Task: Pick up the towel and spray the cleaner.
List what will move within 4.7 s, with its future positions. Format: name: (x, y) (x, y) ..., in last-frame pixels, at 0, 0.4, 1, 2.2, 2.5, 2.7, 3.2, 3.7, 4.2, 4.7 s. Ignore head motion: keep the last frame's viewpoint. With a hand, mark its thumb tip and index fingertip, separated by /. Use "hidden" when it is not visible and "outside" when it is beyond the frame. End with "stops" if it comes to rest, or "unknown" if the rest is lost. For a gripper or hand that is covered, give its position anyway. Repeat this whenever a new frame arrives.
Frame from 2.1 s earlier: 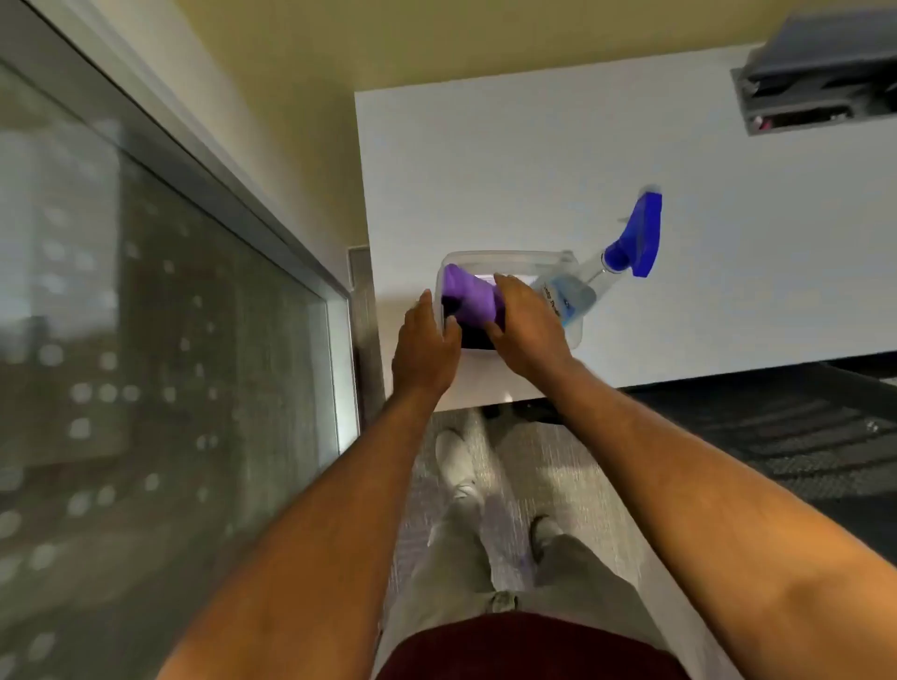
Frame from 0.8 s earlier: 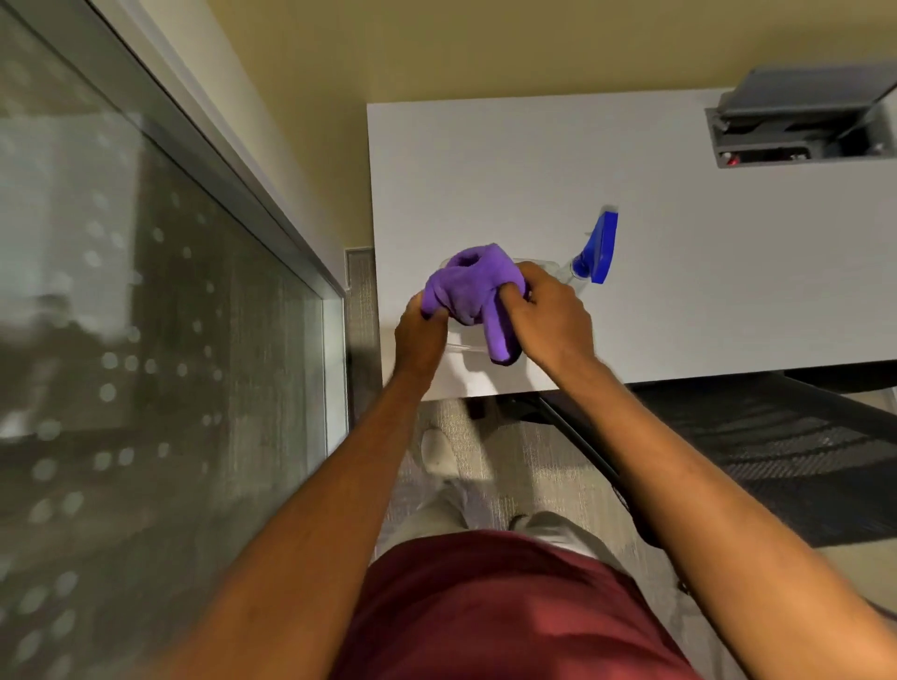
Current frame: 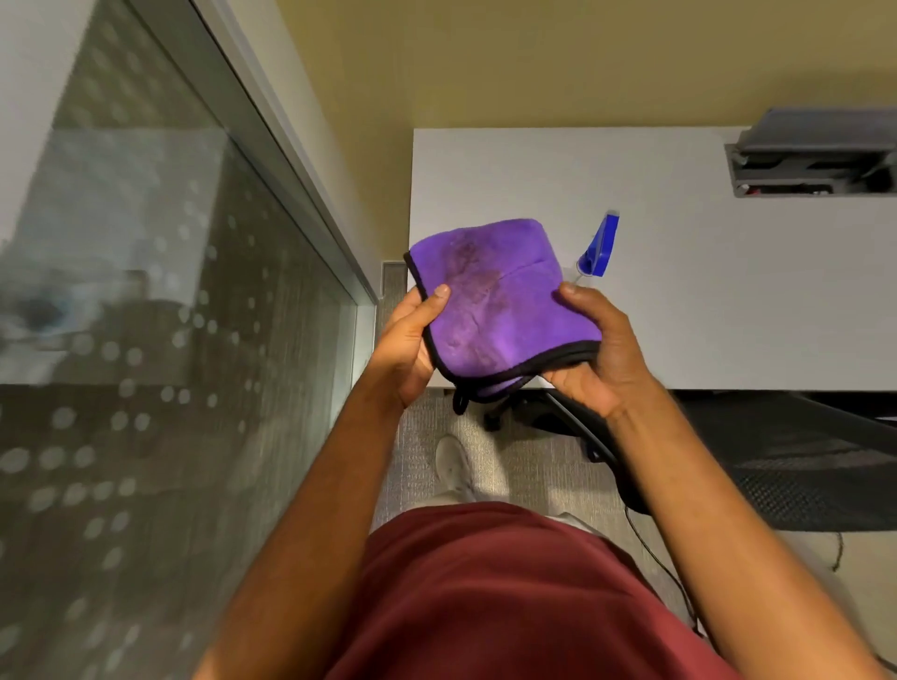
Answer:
purple towel with black trim: (498, 301) (487, 313) (464, 337) (493, 313) (492, 314) (487, 320) (476, 322) (484, 305) (419, 325) (438, 358)
left hand: (448, 294)/(455, 280) (420, 293)/(433, 284) (456, 241)/(476, 239) (418, 278)/(477, 301) (356, 255)/(447, 276) (415, 272)/(442, 277) (412, 241)/(384, 308) (337, 262)/(403, 320) (333, 275)/(422, 294) (392, 324)/(432, 326)
right hand: (544, 303)/(525, 286) (529, 347)/(523, 302) (489, 388)/(511, 331) (525, 286)/(511, 221) (523, 290)/(514, 231) (518, 287)/(510, 248) (494, 326)/(539, 258) (502, 281)/(520, 291) (433, 430)/(434, 390) (566, 284)/(623, 243)

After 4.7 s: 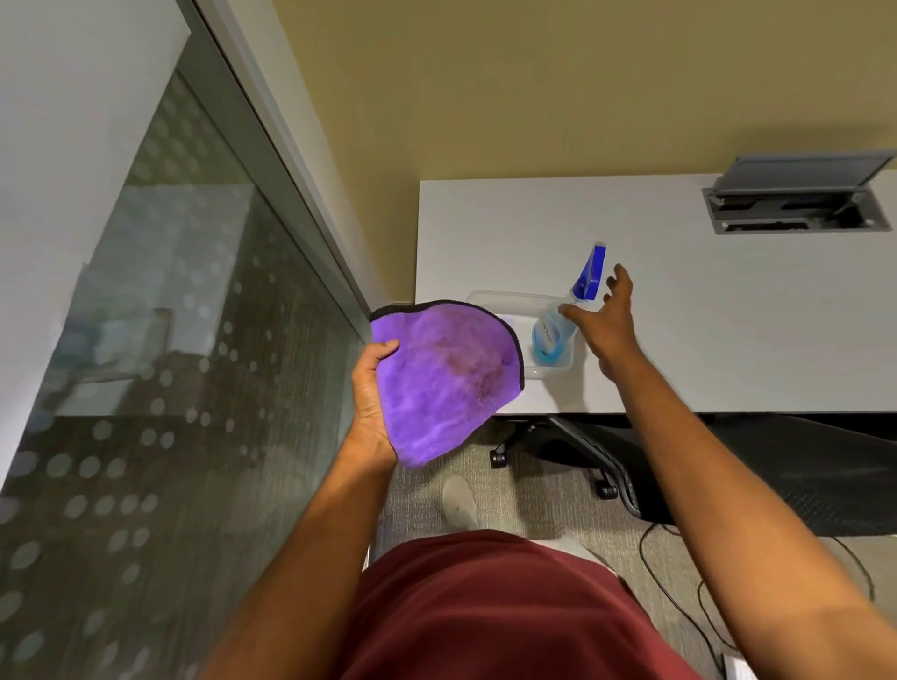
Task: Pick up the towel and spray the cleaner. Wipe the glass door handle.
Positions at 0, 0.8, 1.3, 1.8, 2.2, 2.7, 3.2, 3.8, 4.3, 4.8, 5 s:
purple towel with black trim: (446, 372) (419, 321) (407, 302) (402, 299) (402, 287) (408, 283) (410, 301) (414, 379) (440, 495) outside outside
spray bottle with blue trigger: (563, 322) (577, 286) (497, 398) (528, 391) (548, 381) (518, 391) (564, 306) (556, 325) (560, 333) stops
left hand: (404, 340)/(440, 343) (382, 288)/(414, 290) (371, 264)/(419, 273) (361, 259)/(403, 263) (356, 250)/(393, 247) (368, 242)/(404, 251) (362, 264)/(396, 262) (354, 351)/(397, 341) (362, 492)/(406, 462) outside outside
right hand: (561, 308)/(611, 271) (579, 215)/(578, 212) (431, 283)/(447, 325) (465, 259)/(479, 312) (513, 237)/(508, 275) (449, 272)/(469, 318) (591, 211)/(591, 223) (550, 283)/(583, 276) (577, 330)/(631, 288) outside outside

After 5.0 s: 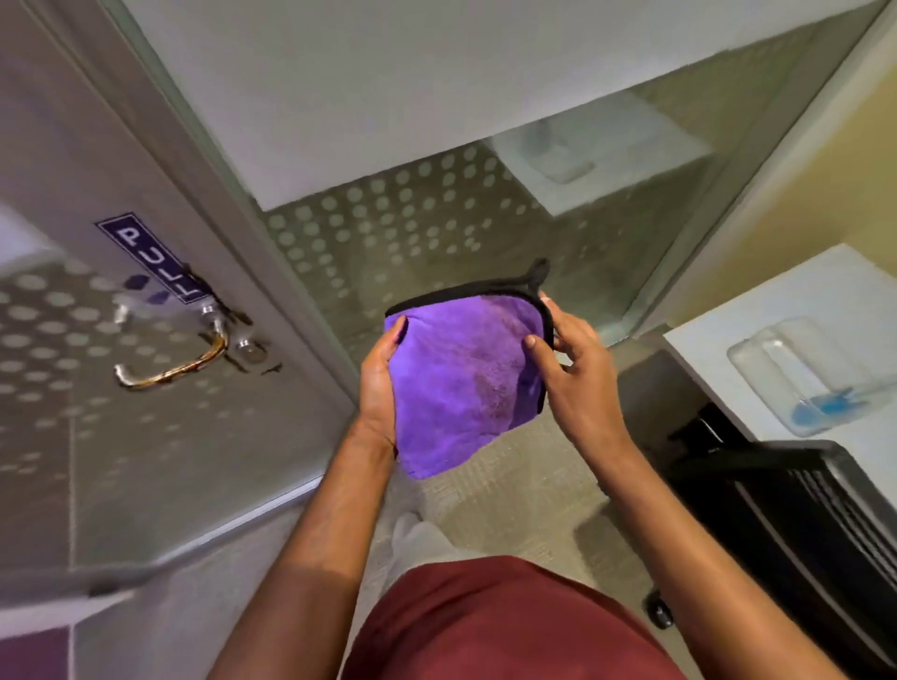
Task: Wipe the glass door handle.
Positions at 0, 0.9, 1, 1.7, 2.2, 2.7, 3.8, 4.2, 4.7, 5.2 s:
purple towel with black trim: (462, 376) (226, 420) (215, 425) (238, 398) (239, 301) (146, 276) (197, 312) (140, 277) (125, 245) (156, 280)
left hand: (414, 327)/(453, 336) (179, 376)/(230, 377) (167, 377)/(215, 375) (215, 368)/(246, 377) (78, 351)/(74, 330) (36, 288)/outside (56, 275)/outside (53, 274)/outside (53, 277)/outside (49, 276)/outside
right hand: (529, 342)/(533, 302) (281, 371)/(260, 354) (271, 372)/(252, 360) (208, 391)/(220, 368) (250, 348)/(235, 320) (157, 285)/(103, 257) (203, 311)/(172, 298) (138, 278)/(103, 255) (145, 250)/(91, 209) (179, 285)/(133, 255)

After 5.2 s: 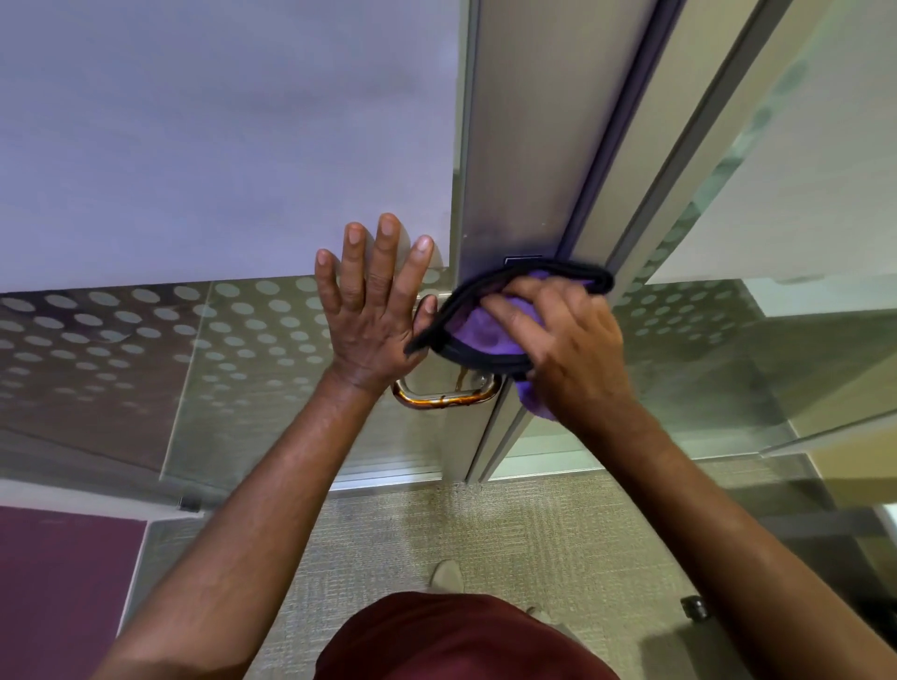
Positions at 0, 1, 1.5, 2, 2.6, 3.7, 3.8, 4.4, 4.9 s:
purple towel with black trim: (505, 320) (497, 349) (516, 301) (502, 358) (465, 384) (456, 384) (452, 386) (475, 409) (481, 406)
right hand: (522, 332)/(497, 289) (511, 358)/(494, 316) (507, 335)/(517, 290) (521, 385)/(490, 321) (470, 434)/(466, 376) (477, 413)/(468, 373) (470, 410)/(460, 371) (417, 412)/(411, 413) (402, 402)/(411, 397)

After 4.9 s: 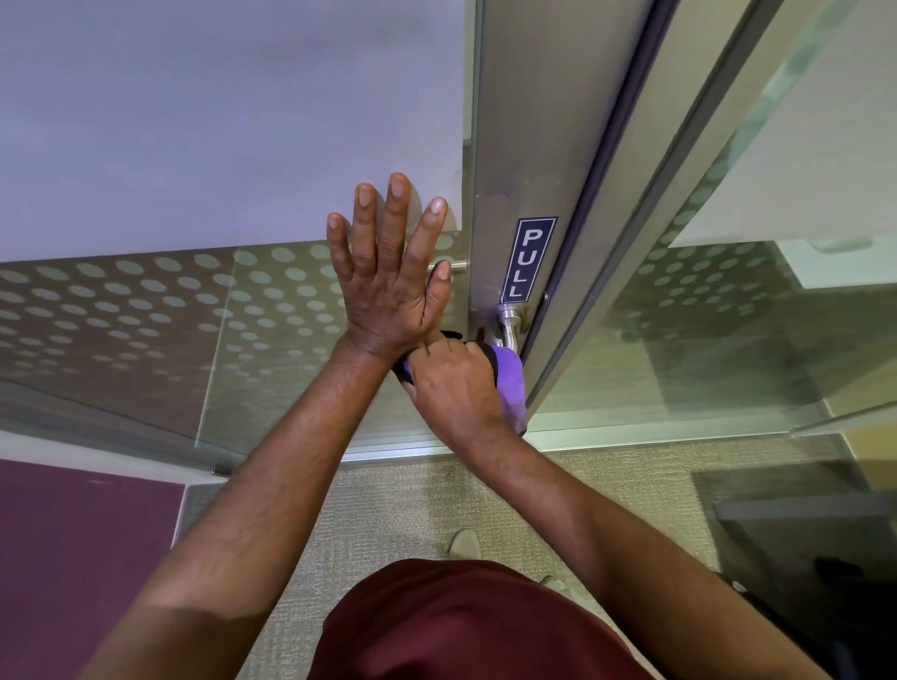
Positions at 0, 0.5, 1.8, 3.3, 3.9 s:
purple towel with black trim: (496, 376) (502, 377) (490, 378) (538, 393) (571, 365)
right hand: (417, 370)/(426, 366) (390, 357)/(429, 361) (434, 379)/(419, 363) (557, 378)/(553, 353) (559, 382)/(586, 322)

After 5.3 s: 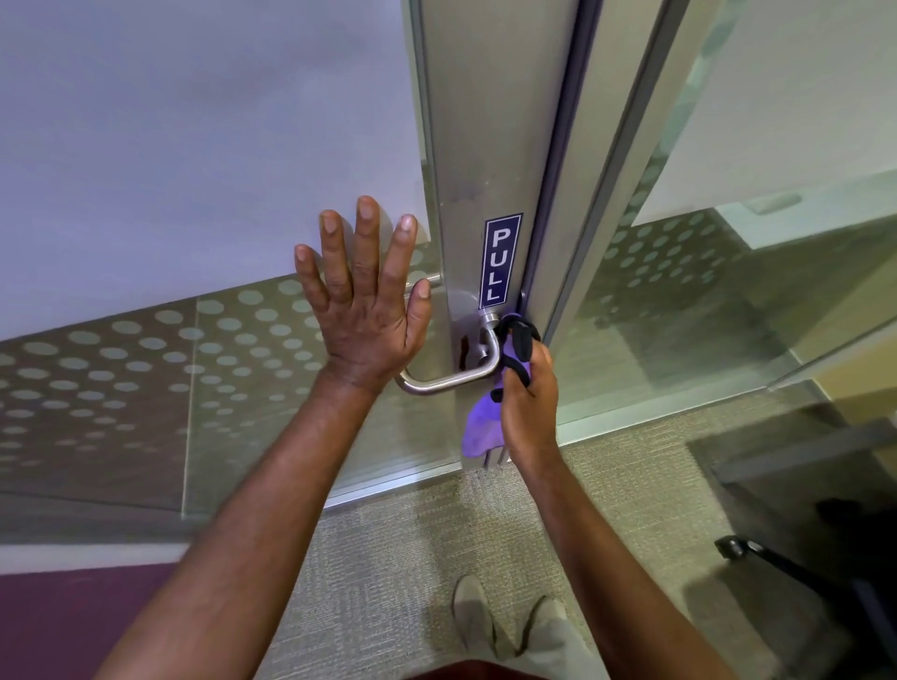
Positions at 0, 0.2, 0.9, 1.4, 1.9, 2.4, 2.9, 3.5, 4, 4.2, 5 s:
purple towel with black trim: (500, 386) (481, 342) (498, 353) (498, 355) (490, 401) (500, 347) (502, 353) (485, 395) (491, 370) (500, 356) (507, 387)
right hand: (509, 375)/(499, 334) (480, 352)/(470, 316) (512, 359)/(506, 319) (512, 368)/(515, 324) (510, 375)/(505, 340) (511, 372)/(494, 332) (519, 384)/(496, 349) (410, 406)/(392, 382) (484, 406)/(449, 350) (507, 407)/(491, 335) (479, 414)/(497, 355)

